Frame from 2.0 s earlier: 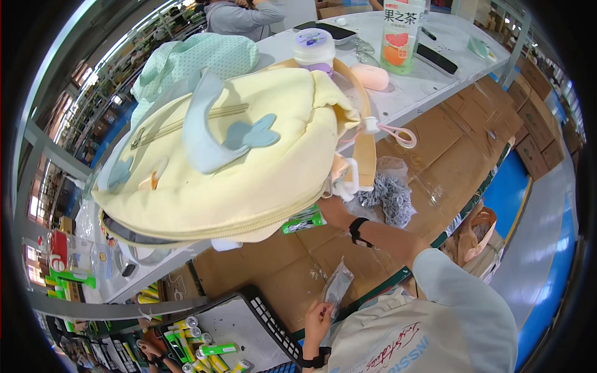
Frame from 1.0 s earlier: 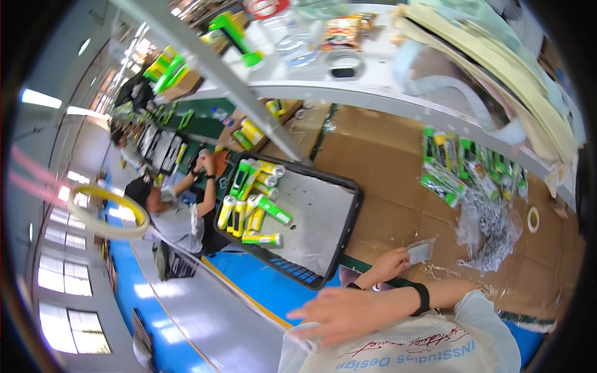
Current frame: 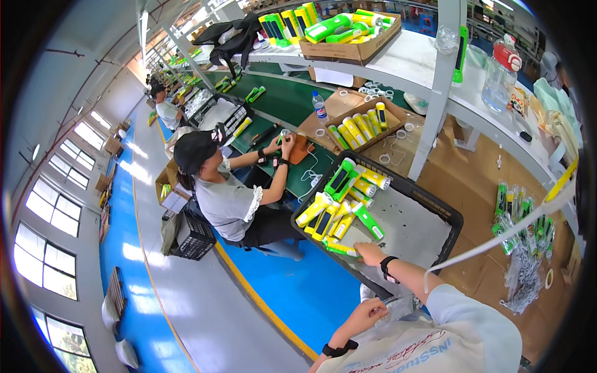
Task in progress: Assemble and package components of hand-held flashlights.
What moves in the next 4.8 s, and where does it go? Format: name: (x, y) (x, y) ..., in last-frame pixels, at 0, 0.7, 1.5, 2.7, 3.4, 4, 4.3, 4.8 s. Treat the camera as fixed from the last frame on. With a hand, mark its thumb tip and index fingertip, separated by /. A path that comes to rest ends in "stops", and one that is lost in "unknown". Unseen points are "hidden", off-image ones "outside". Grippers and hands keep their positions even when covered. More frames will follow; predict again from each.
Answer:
clear plastic bag: (396, 310) (453, 311) (471, 305) (463, 301) (460, 303) (440, 287) (446, 289) (472, 288)
green and yellow flashlight: (342, 249) (482, 293) (472, 307) (465, 305) (461, 306) (441, 288) (449, 290) (475, 289)
left hand: (387, 312)/(385, 311) (445, 318)/(447, 316) (462, 297)/(465, 296) (467, 278)/(466, 281) (462, 282)/(462, 284) (432, 256)/(431, 260) (433, 256)/(430, 264) (435, 258)/(433, 266)
right hand: (357, 261)/(356, 250) (467, 307)/(465, 293) (488, 306)/(492, 297) (478, 286)/(476, 289) (471, 284)/(471, 285) (455, 308)/(454, 306) (464, 299)/(458, 301) (481, 299)/(481, 299)

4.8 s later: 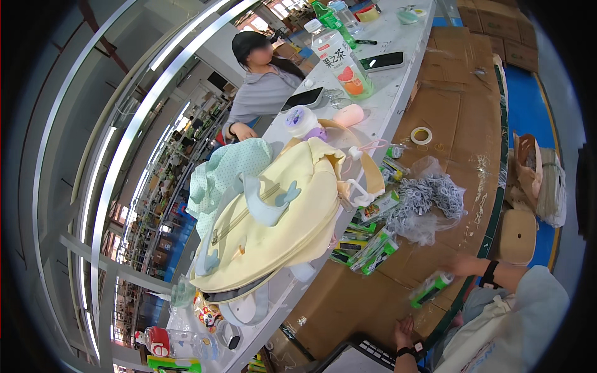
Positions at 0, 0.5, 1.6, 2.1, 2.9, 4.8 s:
clear plastic bag: (430, 289) (400, 180) hidden hidden hidden hidden
green and yellow flashlight: (430, 289) (400, 180) hidden hidden hidden hidden
left hand: (395, 322)/(405, 319) (397, 321)/(407, 322) outside outside (476, 317)/(471, 312) (475, 230)/(457, 209)
right hand: (444, 271)/(444, 268) (405, 185)/(405, 173) outside outside (558, 299)/(555, 294) (549, 215)/(549, 220)

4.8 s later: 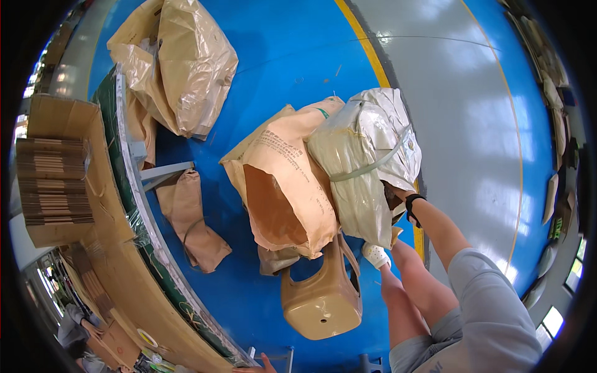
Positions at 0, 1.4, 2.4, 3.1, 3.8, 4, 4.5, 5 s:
stack of printed plastic bags: hidden hidden hidden hidden (396, 352) outside outside outside
left hand: (264, 352)/(232, 368) (264, 349)/(234, 363) (261, 352)/(231, 366) (263, 348)/(231, 364) outside/(263, 367) outside outside outside
right hand: (387, 185)/(391, 182) (382, 182)/(387, 189) (391, 213)/(392, 209) (385, 196)/(396, 194) (429, 366)/(422, 340) outside outside outside

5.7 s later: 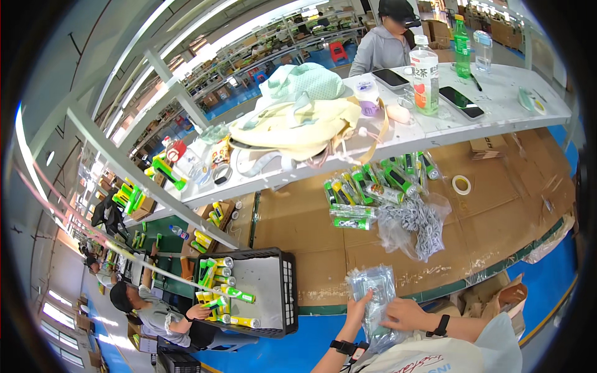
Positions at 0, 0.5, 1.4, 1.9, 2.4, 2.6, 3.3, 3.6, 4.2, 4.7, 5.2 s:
stack of printed plastic bags: (375, 300) (364, 283) (349, 274) (354, 267) (353, 290) (354, 290) (346, 281) (335, 272) (338, 273) (336, 258) (320, 263)
left hand: (369, 291)/(369, 290) (339, 276)/(350, 273) (327, 270)/(336, 267) (335, 268)/(340, 269) (331, 298)/(343, 297) (347, 301)/(346, 303) (348, 291)/(344, 289) (340, 288)/(334, 280) (339, 295)/(335, 282) (313, 268)/(322, 270) (315, 261)/(323, 259)
right hand: (384, 325)/(393, 317) (392, 290)/(396, 292) (443, 252)/(452, 240) (368, 285)/(368, 269) (374, 296)/(371, 276) (374, 297)/(369, 278) (363, 295)/(364, 267) (359, 287)/(363, 260) (350, 283)/(360, 262) (338, 276)/(360, 256) (333, 290)/(343, 263)

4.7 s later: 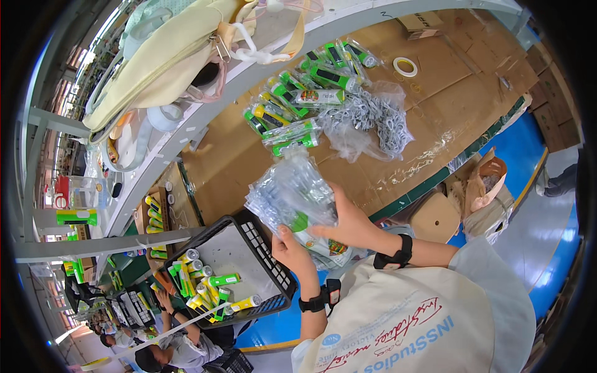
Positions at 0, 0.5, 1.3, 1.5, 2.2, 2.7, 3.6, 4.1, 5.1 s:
stack of printed plastic bags: (300, 207) (285, 223) (347, 199) (343, 200) (331, 209) stops
yellow flashlight with green trim: hidden hidden hidden hidden (212, 292) (216, 285) (210, 306) (205, 318) (290, 229)
tape roll with yellow core: (97, 365) (97, 365) (97, 365) (97, 365) (97, 365) (91, 358) (95, 369) (98, 372) (76, 354)
left hand: (278, 228)/(289, 223) (276, 217)/(284, 207) (332, 215)/(326, 210) (321, 208)/(312, 204) (248, 299)/(241, 297) (231, 291)/(228, 289) (214, 288)/(218, 275) (219, 299)/(216, 282) (300, 204)/(298, 208)
right hand: (314, 227)/(328, 190) (318, 250)/(315, 216) (352, 190)/(360, 186) (354, 204)/(357, 211) (302, 236)/(301, 232) (232, 290)/(231, 287) (218, 287)/(218, 280) (219, 294)/(220, 286) (256, 251)/(263, 252)

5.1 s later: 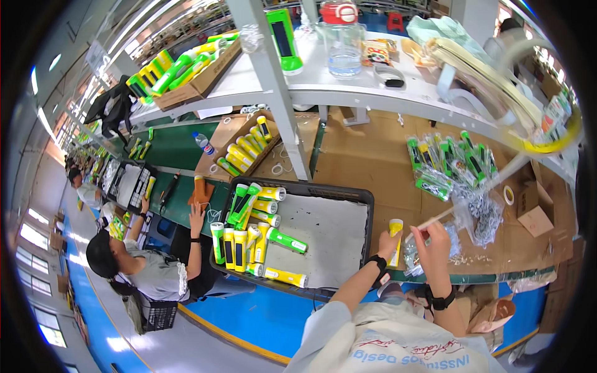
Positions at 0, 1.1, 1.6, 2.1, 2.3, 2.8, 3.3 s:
yellow flashlight with green trim: (395, 242) (387, 223) stops
green flashlight: (286, 241) (292, 239) (321, 246) (348, 249) (351, 252) (359, 249) (360, 251)
tape roll with yellow core: (539, 97) (491, 79) (337, 80) (441, 93) (413, 89) (251, 71) (296, 96)
left hand: (404, 231)/(393, 234) (289, 231)/(284, 234) (312, 232)/(318, 227) (332, 237)/(340, 229) (333, 238)/(347, 236) (343, 236)/(351, 229) (356, 238)/(355, 232)
right hand: (415, 230)/(422, 234) (410, 246)/(414, 248) (367, 234)/(366, 234) (359, 233)/(358, 237) (364, 234)/(367, 239) (375, 232)/(373, 238) (374, 237)/(373, 238)

